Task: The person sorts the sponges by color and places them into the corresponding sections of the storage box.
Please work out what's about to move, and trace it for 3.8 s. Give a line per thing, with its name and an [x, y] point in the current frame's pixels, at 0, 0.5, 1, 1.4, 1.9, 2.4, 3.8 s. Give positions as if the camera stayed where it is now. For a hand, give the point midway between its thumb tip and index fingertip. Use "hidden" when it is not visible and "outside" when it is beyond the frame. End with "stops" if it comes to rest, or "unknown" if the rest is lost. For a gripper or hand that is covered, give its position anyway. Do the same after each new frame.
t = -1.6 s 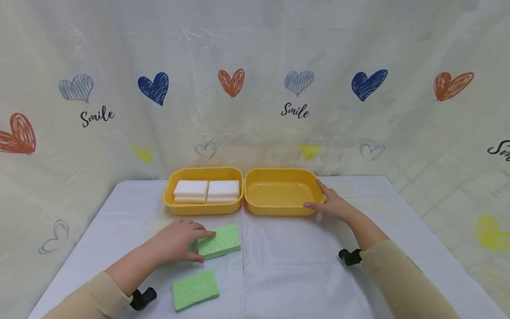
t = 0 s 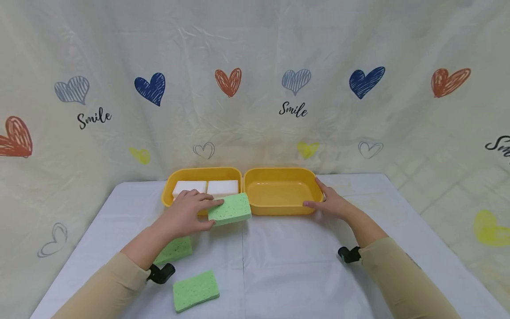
green sponge: [229, 209] [250, 191] [263, 184] [266, 190] [265, 192] stops
left hand: [225, 213] [245, 194] [261, 188] [264, 192] [263, 193] [265, 189] [195, 219]

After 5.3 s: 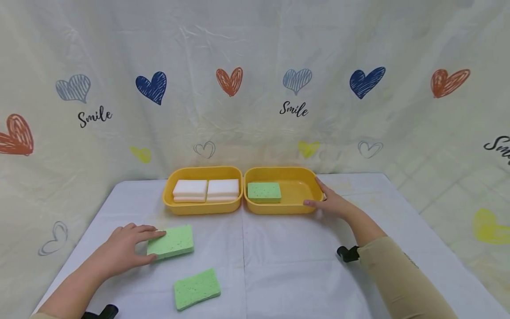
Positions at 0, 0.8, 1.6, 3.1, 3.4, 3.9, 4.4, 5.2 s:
green sponge: [171, 242] [195, 215] [253, 191] [300, 189] stops
left hand: [167, 246] [190, 220] [248, 193] [300, 190] [298, 192] [296, 188] [286, 189] [248, 220]

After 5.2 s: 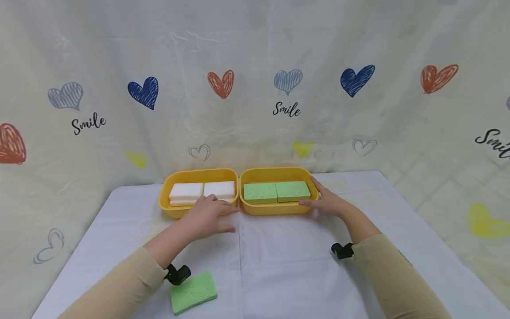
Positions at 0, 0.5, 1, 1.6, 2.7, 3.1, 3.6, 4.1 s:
green sponge: [194, 293] [194, 293] [194, 293] [196, 284] [238, 212] [264, 189] [280, 183] [279, 187]
left hand: [244, 221] [217, 260] [211, 293] [210, 290] [248, 217] [273, 193] [290, 187] [287, 189]

